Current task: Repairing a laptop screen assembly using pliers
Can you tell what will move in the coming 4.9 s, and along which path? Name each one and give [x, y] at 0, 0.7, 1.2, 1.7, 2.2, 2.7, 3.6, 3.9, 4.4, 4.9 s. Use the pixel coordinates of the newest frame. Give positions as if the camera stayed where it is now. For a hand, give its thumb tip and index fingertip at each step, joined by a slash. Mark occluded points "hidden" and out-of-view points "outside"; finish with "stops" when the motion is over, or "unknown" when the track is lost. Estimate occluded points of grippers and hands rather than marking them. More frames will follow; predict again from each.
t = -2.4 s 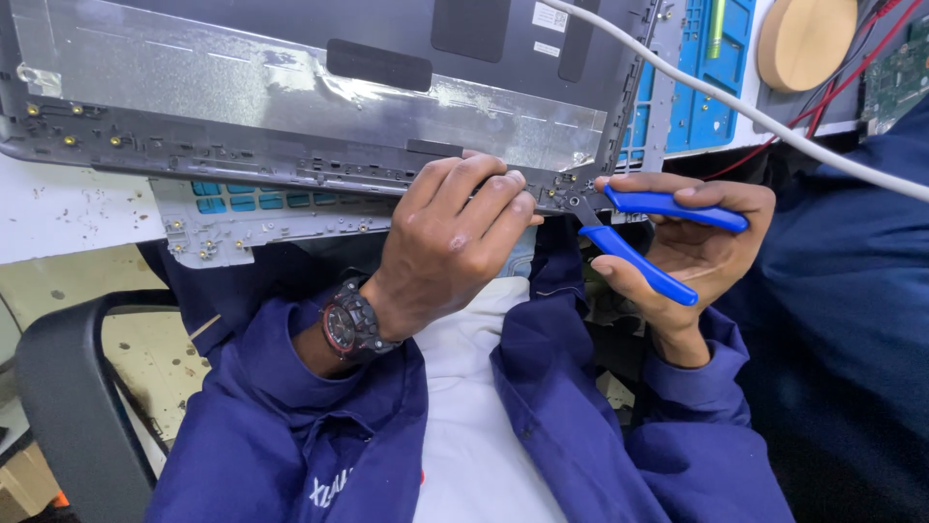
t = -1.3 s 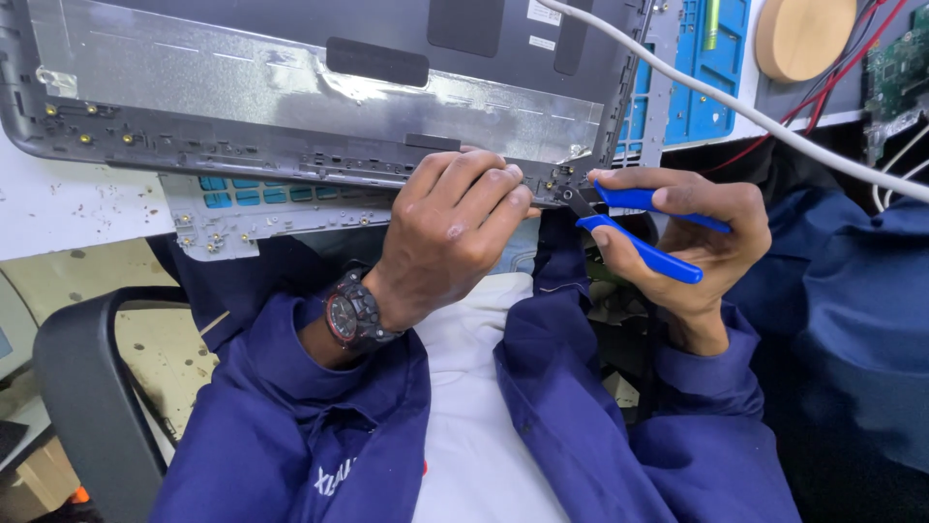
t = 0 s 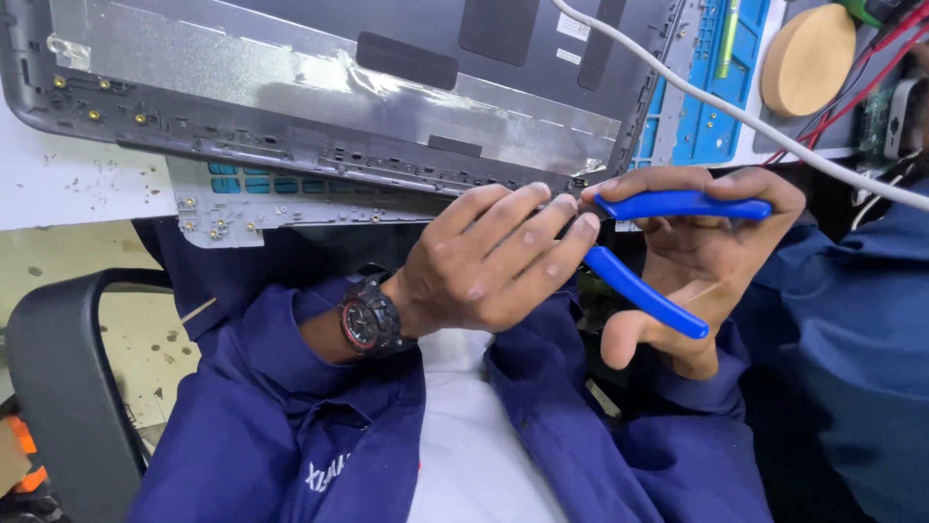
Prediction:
blue-handled cutting pliers: [639, 247] [659, 300] [607, 203] [585, 204] [572, 236] [616, 190] [594, 230] [585, 257] [646, 186] [639, 208]
left hand: [588, 239]/[593, 219] [589, 290]/[569, 252] [517, 198]/[501, 220] [511, 194]/[496, 226] [513, 195]/[498, 224] [522, 195]/[499, 222] [523, 190]/[505, 215] [523, 191]/[505, 214] [553, 215]/[519, 210] [544, 200]/[522, 204]
right hand: [610, 368]/[714, 199] [662, 422]/[719, 238] [612, 231]/[657, 133] [564, 235]/[620, 134] [533, 263]/[607, 192] [658, 174]/[666, 131] [584, 233]/[601, 180] [549, 256]/[582, 247] [684, 141]/[678, 136] [653, 227]/[637, 161]

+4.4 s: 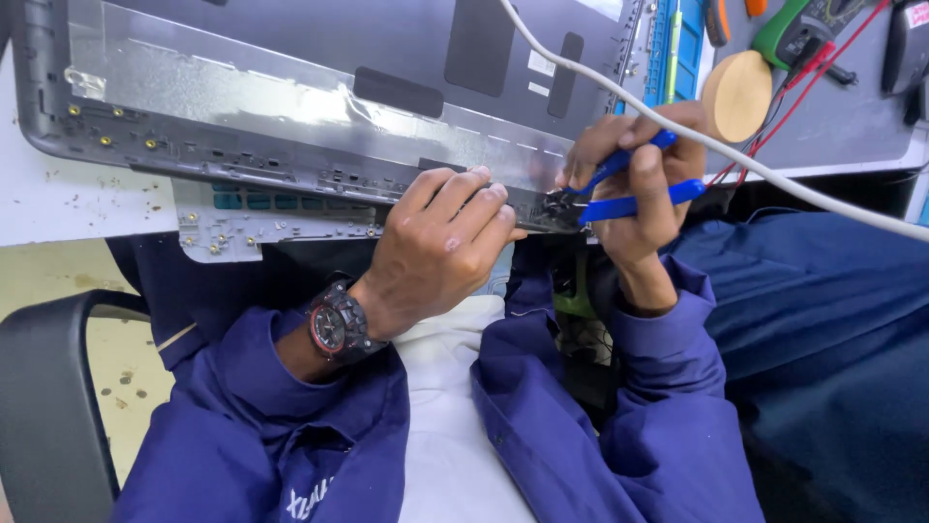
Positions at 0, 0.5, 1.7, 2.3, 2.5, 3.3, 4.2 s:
blue-handled cutting pliers: [613, 189] [609, 204] [617, 224] [665, 293] [653, 289] [610, 218] [604, 202]
left hand: [532, 219]/[500, 216] [523, 205]/[503, 210] [532, 214]/[503, 206] [583, 285]/[571, 259] [562, 278]/[553, 276] [541, 232]/[534, 210] [511, 209]/[527, 209]
right hand: [643, 148]/[637, 146] [622, 220]/[606, 163] [596, 254]/[678, 199] [625, 361]/[746, 268] [609, 373]/[789, 246] [624, 241]/[609, 181] [627, 210]/[593, 167]

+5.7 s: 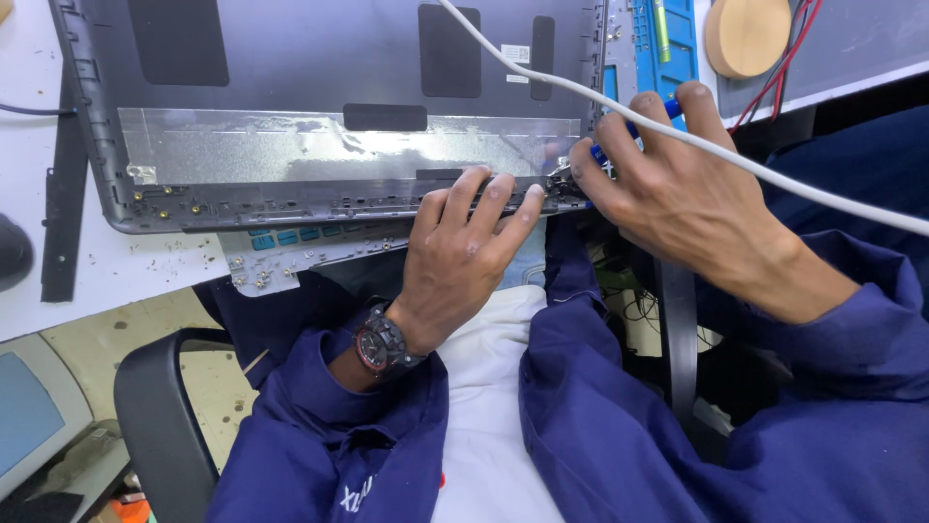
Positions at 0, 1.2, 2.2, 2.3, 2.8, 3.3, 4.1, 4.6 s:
blue-handled cutting pliers: [604, 163] [599, 160] [646, 176] [643, 175] [616, 166] [614, 167] [607, 207] [597, 209]
left hand: [509, 209]/[537, 191] [498, 210]/[540, 196] [543, 195]/[564, 188] [542, 189]/[557, 194] [524, 183]/[550, 195] [515, 181]/[546, 191] [533, 187]/[544, 194] [530, 187]/[541, 200]
right hand: [578, 139]/[600, 143] [614, 138]/[613, 157] [665, 175]/[666, 131] [650, 179]/[660, 138] [597, 180]/[624, 135] [602, 175]/[623, 136] [620, 210]/[631, 199] [613, 206]/[625, 204]

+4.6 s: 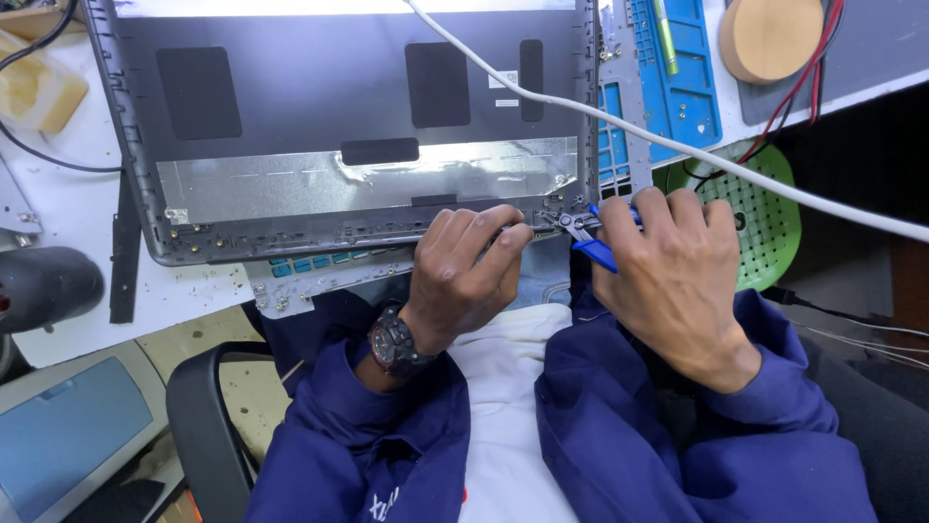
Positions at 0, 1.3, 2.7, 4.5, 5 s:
blue-handled cutting pliers: [595, 235] [594, 215] [583, 233] hidden hidden
left hand: [511, 222]/[522, 234] [506, 221]/[520, 233] [527, 204]/[538, 184] [509, 178]/[515, 182] [511, 171]/[529, 176]
right hand: [612, 232]/[624, 230] [625, 197]/[613, 201] [583, 232]/[592, 204] unknown

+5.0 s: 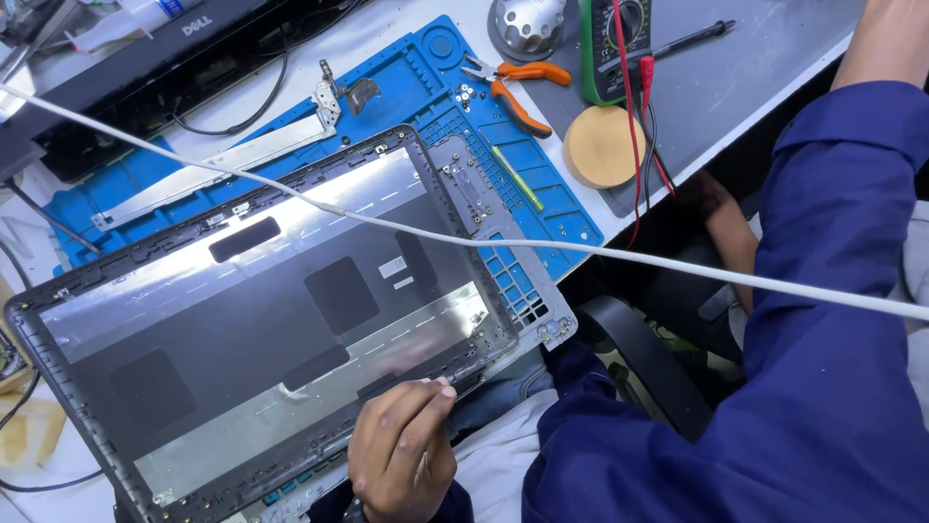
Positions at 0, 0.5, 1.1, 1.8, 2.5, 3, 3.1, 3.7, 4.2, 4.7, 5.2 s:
blue-handled cutting pliers: hidden [881, 8] [555, 375] [518, 412] [495, 393] [500, 390] [500, 390] [502, 389] [508, 394] [516, 408] [512, 415]
left hand: [433, 401]/[450, 396] [513, 445]/[501, 450] [456, 413]/[461, 413] [442, 415]/[439, 411] [440, 417]/[411, 407] [442, 414]/[414, 411] [444, 416]/[415, 413] [438, 417]/[427, 423] [442, 418]/[442, 422] [460, 420]/[447, 420] [463, 437]/[449, 432]

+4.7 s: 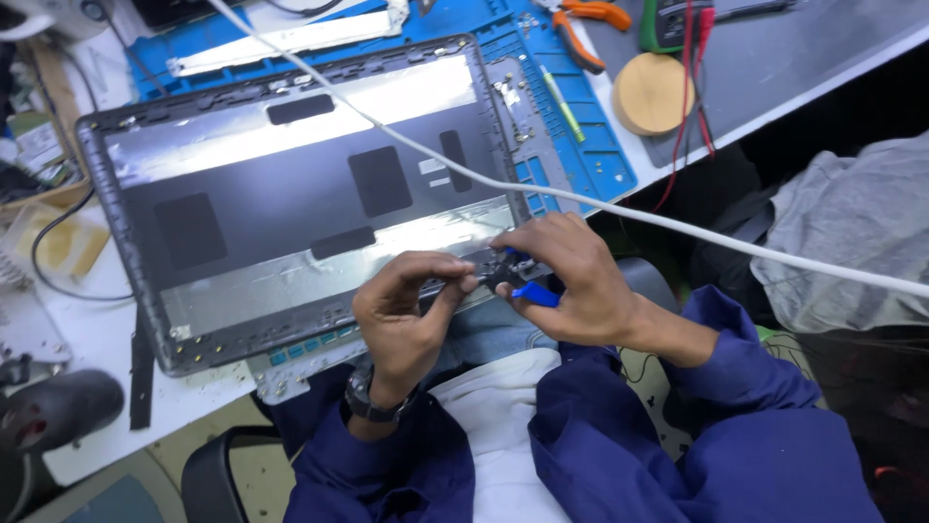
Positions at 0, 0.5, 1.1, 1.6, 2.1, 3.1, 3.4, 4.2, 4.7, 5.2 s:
left hand: [471, 274]/[461, 265] [472, 284]/[461, 272] [463, 276]/[443, 260] [464, 278]/[453, 269] [460, 278]/[459, 270] [465, 285]/[446, 276] [465, 285]/[448, 277] [460, 282]/[445, 268] [459, 284]/[428, 300] [463, 285]/[423, 310]

